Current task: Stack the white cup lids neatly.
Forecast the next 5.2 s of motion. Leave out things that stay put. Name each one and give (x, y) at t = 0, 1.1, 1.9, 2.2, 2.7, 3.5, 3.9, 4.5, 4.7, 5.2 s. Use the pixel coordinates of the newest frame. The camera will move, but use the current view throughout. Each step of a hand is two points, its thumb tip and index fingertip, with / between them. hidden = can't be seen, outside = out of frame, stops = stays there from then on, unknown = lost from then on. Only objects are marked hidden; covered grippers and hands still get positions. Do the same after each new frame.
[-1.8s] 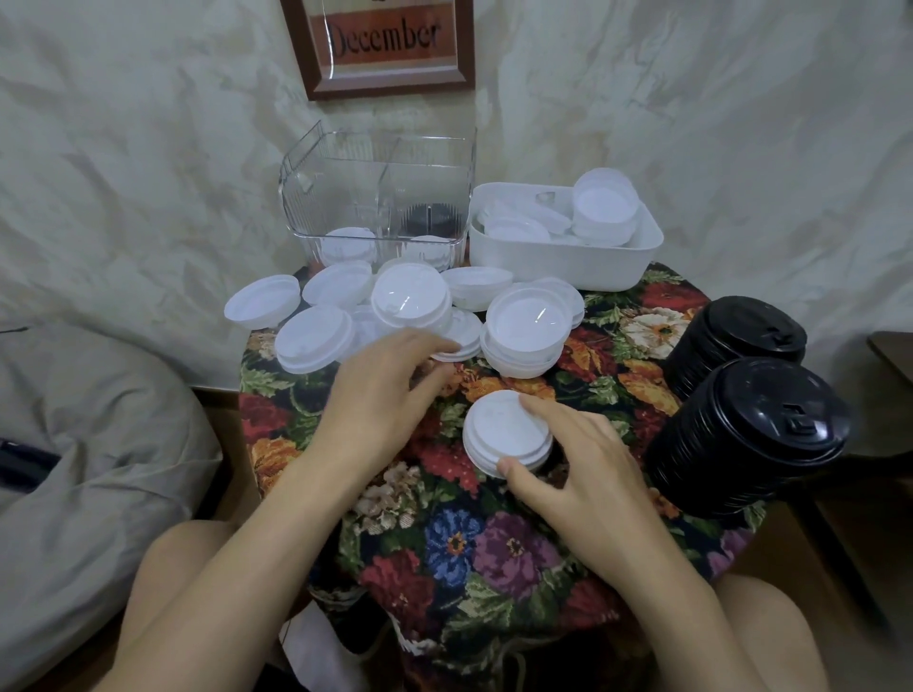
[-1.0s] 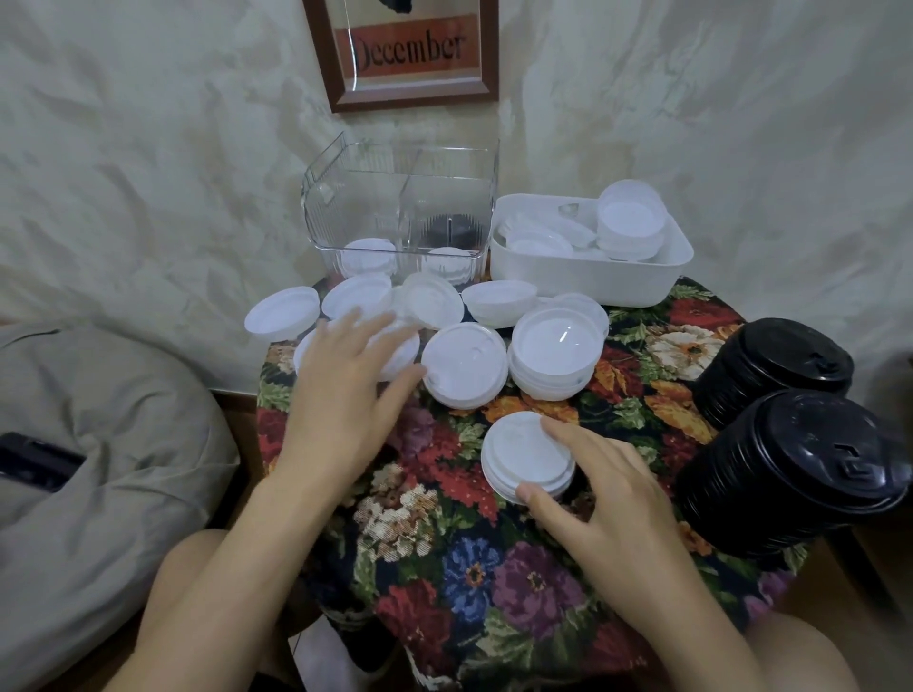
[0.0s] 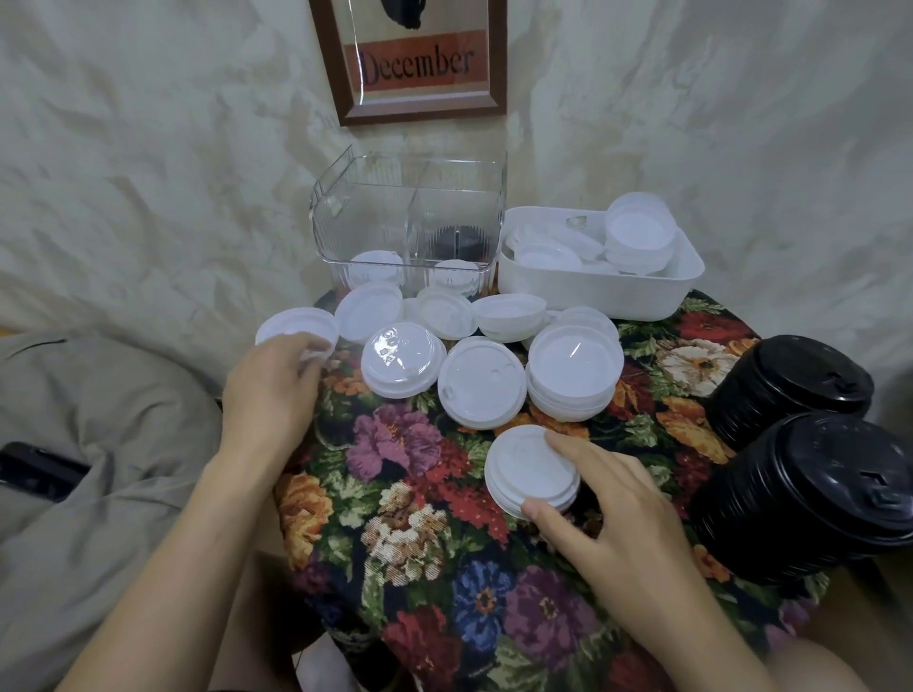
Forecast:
stack of white cup lids: (531, 471) (531, 471) (531, 471) (531, 471) (530, 501) (531, 488) (541, 493) (548, 497) stops
upturned white cup lid: (298, 330) (321, 372) stops
small white cup lid: (445, 312) (468, 312) (497, 333) (521, 423) (535, 457) hidden hidden hidden hidden hidden
left hand: (314, 361)/(325, 348) (468, 326)/(459, 326) (457, 309)/(462, 326) (468, 380)/(482, 394) (496, 429)/(499, 421) (500, 462)/(530, 426) (518, 528)/(529, 433) (521, 531)/(524, 435) stops
right hand: (526, 504)/(539, 429) (528, 507)/(538, 431) (527, 505)/(542, 428) (517, 520)/(567, 404) (520, 524)/(551, 418) (523, 517)/(550, 421) (530, 530)/(556, 429) (535, 527)/(558, 426) stops

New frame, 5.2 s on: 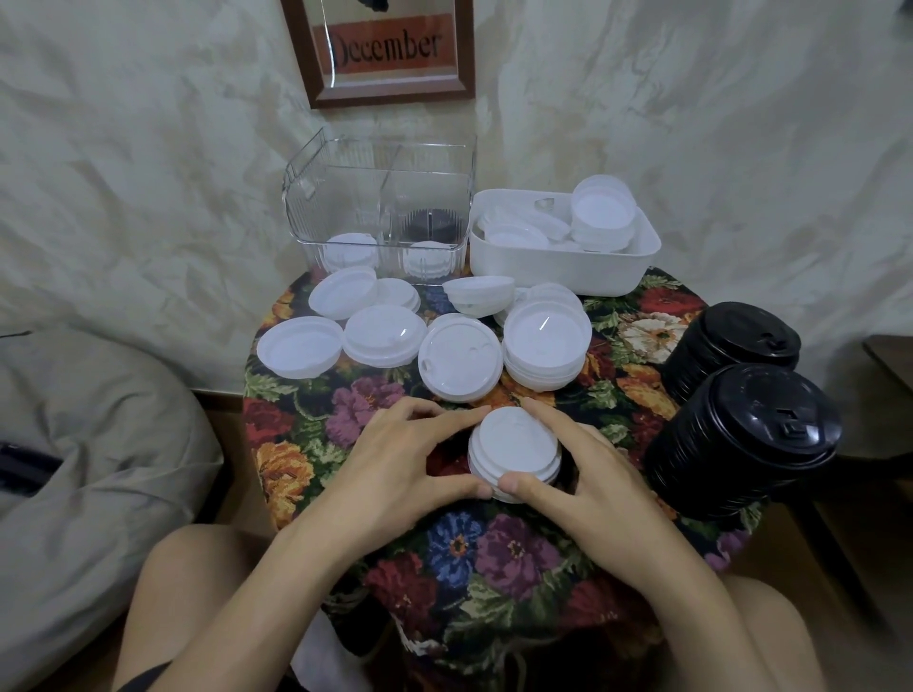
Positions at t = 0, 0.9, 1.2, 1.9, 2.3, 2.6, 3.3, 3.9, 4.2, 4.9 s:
upturned white cup lid: (479, 293) (479, 293) (479, 293) (479, 293) (484, 287) (461, 268) (459, 277) (456, 290) stops
small white cup lid: hidden hidden hidden hidden hidden (482, 296) (487, 287) (488, 360) (479, 401) (513, 430)
left hand: (492, 483)/(489, 395) (488, 477)/(490, 396) (493, 488)/(488, 392) (491, 479)/(494, 395) (472, 296)/(474, 263) (433, 277)/(440, 276) (481, 277)/(484, 283) (450, 339)/(461, 341) (445, 384)/(460, 364) (506, 430)/(501, 396)
right hand: (505, 476)/(523, 393) (495, 481)/(527, 401) (514, 478)/(532, 396) (509, 475)/(535, 391) (507, 475)/(529, 400) (502, 478)/(527, 406) (504, 478)/(529, 406) (505, 477)/(530, 396) (505, 476)/(547, 380) (500, 483)/(531, 392)

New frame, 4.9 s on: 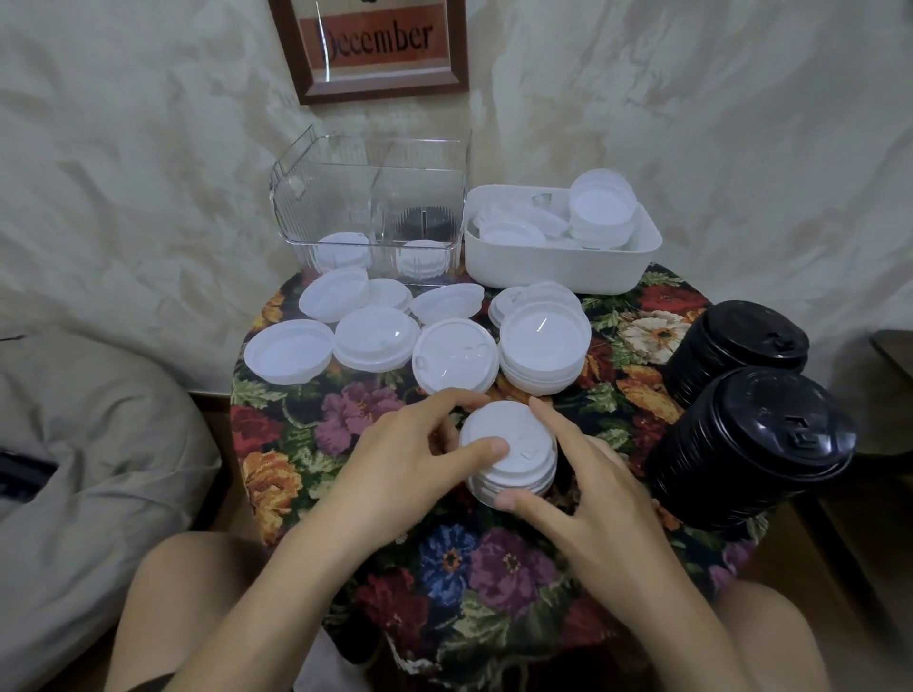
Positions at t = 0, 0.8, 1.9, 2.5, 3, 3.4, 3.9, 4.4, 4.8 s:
stack of upturned white lids: (544, 345) (544, 345) (550, 343) (550, 295) (457, 297) (467, 280) stops
upturned white cup lid: hidden hidden hidden (554, 357) (559, 380) stops
small white cup lid: (549, 293) (549, 293) (549, 293) (549, 293) (549, 293) (549, 293) (549, 293) (549, 293) (565, 303)
left hand: (500, 438)/(495, 403) (494, 472)/(505, 397) (556, 367)/(556, 290) (564, 340)/(564, 244) (458, 303)/(448, 229) (384, 298)/(391, 277) (411, 302)/(421, 300) (544, 288)/(549, 252) (565, 318)/(561, 280)

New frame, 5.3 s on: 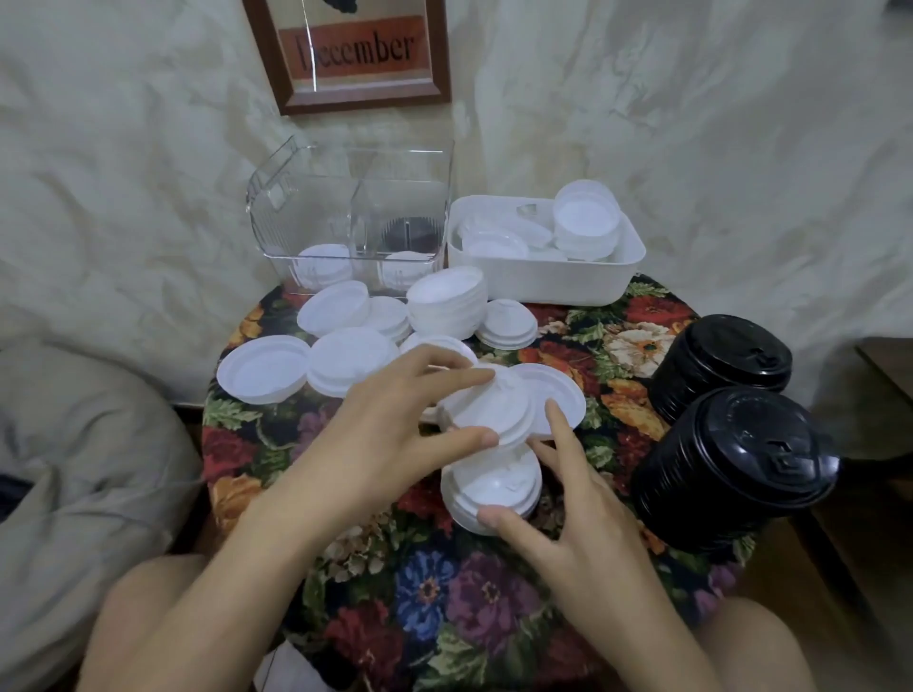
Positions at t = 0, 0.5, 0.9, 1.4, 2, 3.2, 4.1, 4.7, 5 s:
stack of white cup lids: (491, 488) (494, 489) (492, 480) (492, 479) (514, 481) (518, 480) (518, 480) (514, 497) (513, 484)
small white cup lid: (488, 404) (494, 462) (492, 464) (492, 464) hidden hidden hidden hidden hidden
small white cup lid: (506, 322) (506, 322) (506, 322) (506, 322) (506, 322) (532, 330) (522, 360) (513, 458) (514, 456)
left hand: (500, 431)/(498, 370) (500, 493)/(504, 429) (470, 489)/(480, 417) (475, 494)/(481, 419) (484, 385)/(512, 365) (529, 332)/(534, 307) (541, 371)/(537, 326) (500, 480)/(516, 417) (500, 487)/(502, 406)
right hand: (478, 513)/(551, 392) (477, 529)/(521, 406) (479, 522)/(509, 420) (483, 508)/(508, 413) (505, 504)/(524, 427) (505, 505)/(525, 416) (505, 505)/(551, 404) (511, 508)/(548, 406) (521, 498)/(542, 417)

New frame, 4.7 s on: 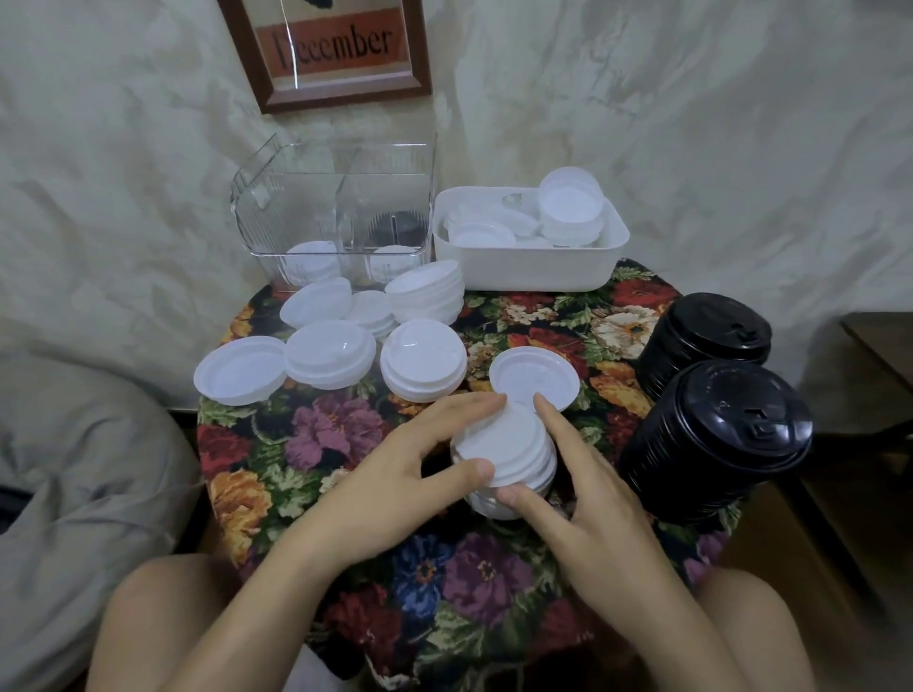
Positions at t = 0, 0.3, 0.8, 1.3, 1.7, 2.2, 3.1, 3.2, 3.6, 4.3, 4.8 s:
stack of white cup lids: (505, 478) (504, 465) (508, 462) (510, 467) (503, 465) (481, 442) (483, 441) (484, 439) stops
left hand: (491, 462)/(505, 400) (491, 469)/(491, 391) (507, 501)/(501, 397) (506, 520)/(499, 411) (491, 513)/(486, 413) (476, 490)/(471, 386) (484, 488)/(474, 389) (486, 484)/(477, 390) (492, 483)/(477, 384) (486, 477)/(472, 382) (466, 448)/(470, 383)
right hand: (502, 488)/(536, 389) (510, 478)/(529, 400) (505, 484)/(531, 395) (501, 495)/(517, 400) (497, 490)/(512, 392) (474, 463)/(488, 378) (460, 466)/(502, 388) (464, 459)/(502, 384) (486, 450)/(513, 377) (490, 455)/(507, 376) (482, 458)/(513, 378)

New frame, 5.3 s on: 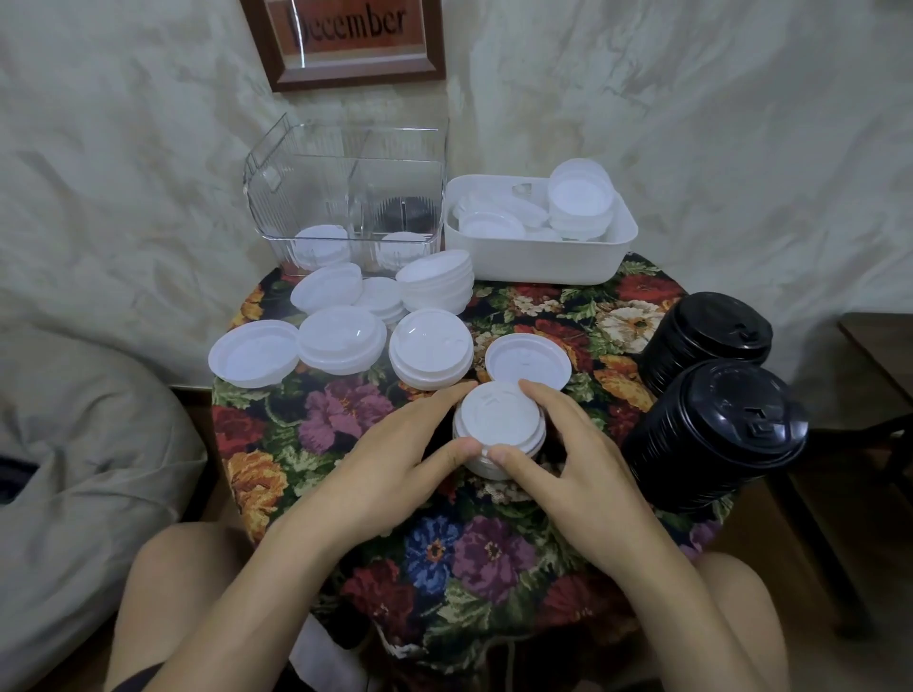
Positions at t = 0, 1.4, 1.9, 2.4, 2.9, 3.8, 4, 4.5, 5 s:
small white cup lid: hidden hidden hidden (554, 240) (556, 198) (516, 400) (512, 402) (512, 409) (510, 412)
left hand: (481, 437)/(485, 375) (509, 253)/(516, 250) (523, 243)/(538, 240) (551, 245)/(561, 234) (548, 196)/(557, 178) (480, 418)/(502, 400) (494, 431)/(495, 364) (505, 464)/(490, 359) (496, 470)/(489, 365)

